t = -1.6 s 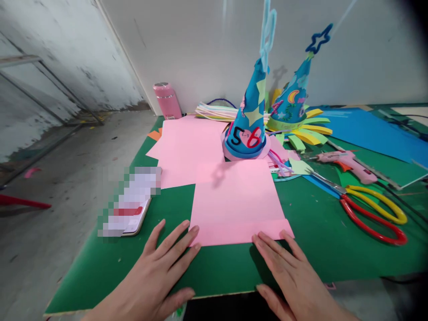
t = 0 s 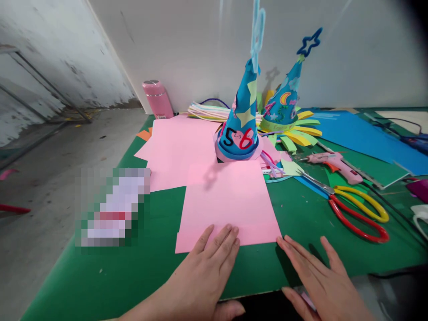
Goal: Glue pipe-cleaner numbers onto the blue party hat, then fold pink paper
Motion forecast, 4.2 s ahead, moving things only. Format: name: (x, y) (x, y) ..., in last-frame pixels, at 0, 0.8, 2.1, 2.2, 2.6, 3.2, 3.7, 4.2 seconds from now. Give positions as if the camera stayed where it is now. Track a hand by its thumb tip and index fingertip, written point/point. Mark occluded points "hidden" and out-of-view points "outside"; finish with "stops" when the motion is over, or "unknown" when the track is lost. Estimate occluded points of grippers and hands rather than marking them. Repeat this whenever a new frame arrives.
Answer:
left hand: (241, 309)/(243, 245) (234, 313)/(241, 249) (240, 309)/(243, 243) (241, 311)/(242, 243) (241, 307)/(242, 240) (240, 309)/(248, 247) (194, 299)/(203, 251) (214, 273)/(221, 241)
right hand: (289, 281)/(278, 247) (259, 279)/(245, 253) (259, 269)/(241, 254) (265, 267)/(246, 253) (304, 265)/(280, 253) (279, 276)/(258, 254) (266, 279)/(248, 252) (270, 269)/(250, 248)

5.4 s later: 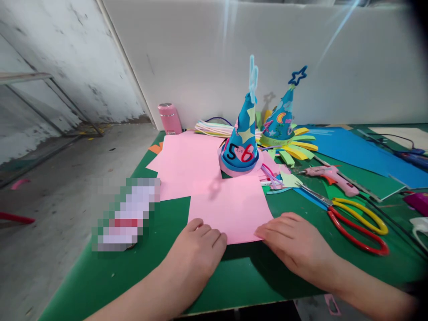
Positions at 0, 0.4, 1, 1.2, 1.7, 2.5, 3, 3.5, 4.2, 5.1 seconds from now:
pink paper sheet with folded edge: (231, 210) (245, 249) (246, 254) (245, 253) (246, 260) (247, 264) (248, 267) (247, 269) (251, 274) (250, 270)
left hand: (219, 247)/(226, 247) (221, 185)/(202, 206) (225, 214)/(219, 213) (225, 214)/(219, 217) (227, 226)/(219, 228) (227, 224)/(222, 229) (218, 230)/(218, 237) (210, 244)/(222, 237) (209, 233)/(214, 237) (219, 239)/(229, 231)
right hand: (268, 241)/(256, 239) (285, 188)/(283, 193) (249, 211)/(250, 212) (249, 212)/(251, 215) (256, 222)/(265, 227) (254, 224)/(256, 224) (262, 225)/(258, 227) (270, 233)/(257, 231) (268, 225)/(258, 225) (266, 233)/(254, 229)

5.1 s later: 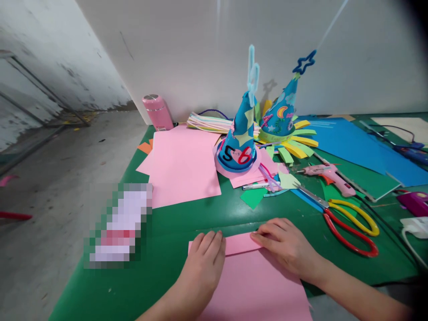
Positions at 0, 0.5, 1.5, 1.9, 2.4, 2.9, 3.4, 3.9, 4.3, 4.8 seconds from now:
pink paper sheet with folded edge: (247, 282) (245, 280) (243, 284) (244, 285) (243, 285) (246, 278) (240, 281) stops
left hand: (216, 252)/(226, 241) (213, 241)/(218, 241) (209, 258)/(218, 246) (211, 258)/(218, 248) (214, 258)/(218, 247) (207, 228)/(205, 237) (208, 227)/(210, 233) (206, 241)/(212, 242) (203, 244)/(215, 234) (200, 250)/(213, 235)
right hand: (263, 242)/(251, 237) (260, 232)/(251, 229) (265, 250)/(253, 238) (264, 251)/(252, 240) (264, 250)/(253, 237) (250, 222)/(248, 222) (248, 225)/(248, 227) (253, 234)/(244, 229) (259, 239)/(244, 231) (258, 242)/(244, 237)

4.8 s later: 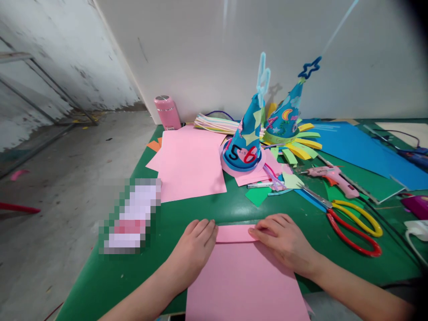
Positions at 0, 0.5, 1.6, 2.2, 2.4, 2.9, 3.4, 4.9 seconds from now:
left hand: (206, 242)/(218, 230) (207, 248)/(217, 234) (233, 287)/(220, 239) (206, 281)/(196, 240) (231, 275)/(221, 234) (256, 284)/(243, 238) (256, 283)/(242, 237) (226, 269)/(215, 233)
right hand: (263, 236)/(249, 232) (261, 248)/(249, 235) (258, 252)/(249, 236) (259, 252)/(249, 236) (258, 252)/(247, 234) (266, 247)/(252, 231) (266, 269)/(258, 232) (257, 257)/(245, 232)

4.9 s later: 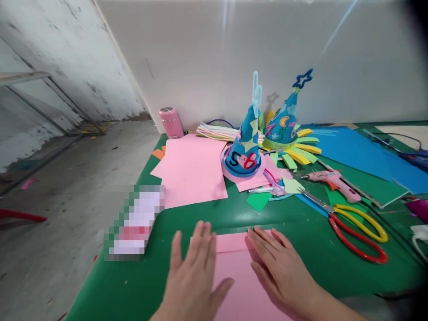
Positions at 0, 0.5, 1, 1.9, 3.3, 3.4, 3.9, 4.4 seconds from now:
pink paper sheet with folded edge: (241, 279) (241, 279) (243, 282) (240, 288) (238, 230) stops
left hand: (228, 275)/(217, 239) (257, 301)/(245, 249) (232, 287)/(228, 246) (225, 252)/(219, 234) (220, 267)/(228, 255) (221, 268)/(229, 258) (227, 267)/(231, 257) (230, 267)/(232, 260)
right hand: (258, 264)/(246, 237) (251, 270)/(240, 241) (275, 259)/(269, 230) (258, 252)/(256, 235) (271, 257)/(258, 245) (274, 258)/(265, 240) (281, 263)/(279, 242) (293, 263)/(282, 252)

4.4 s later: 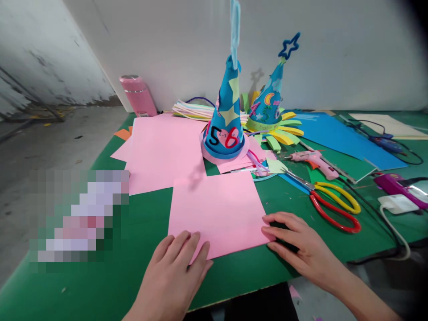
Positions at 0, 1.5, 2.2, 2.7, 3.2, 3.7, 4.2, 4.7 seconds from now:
left hand: (204, 256)/(208, 248) (197, 267)/(206, 252) (200, 242)/(196, 253) (198, 235)/(192, 242) (193, 231)/(188, 232) (189, 234)/(188, 238) stops
right hand: (274, 243)/(263, 233) (252, 247)/(237, 243) (254, 232)/(244, 226) (249, 223)/(243, 211) stops

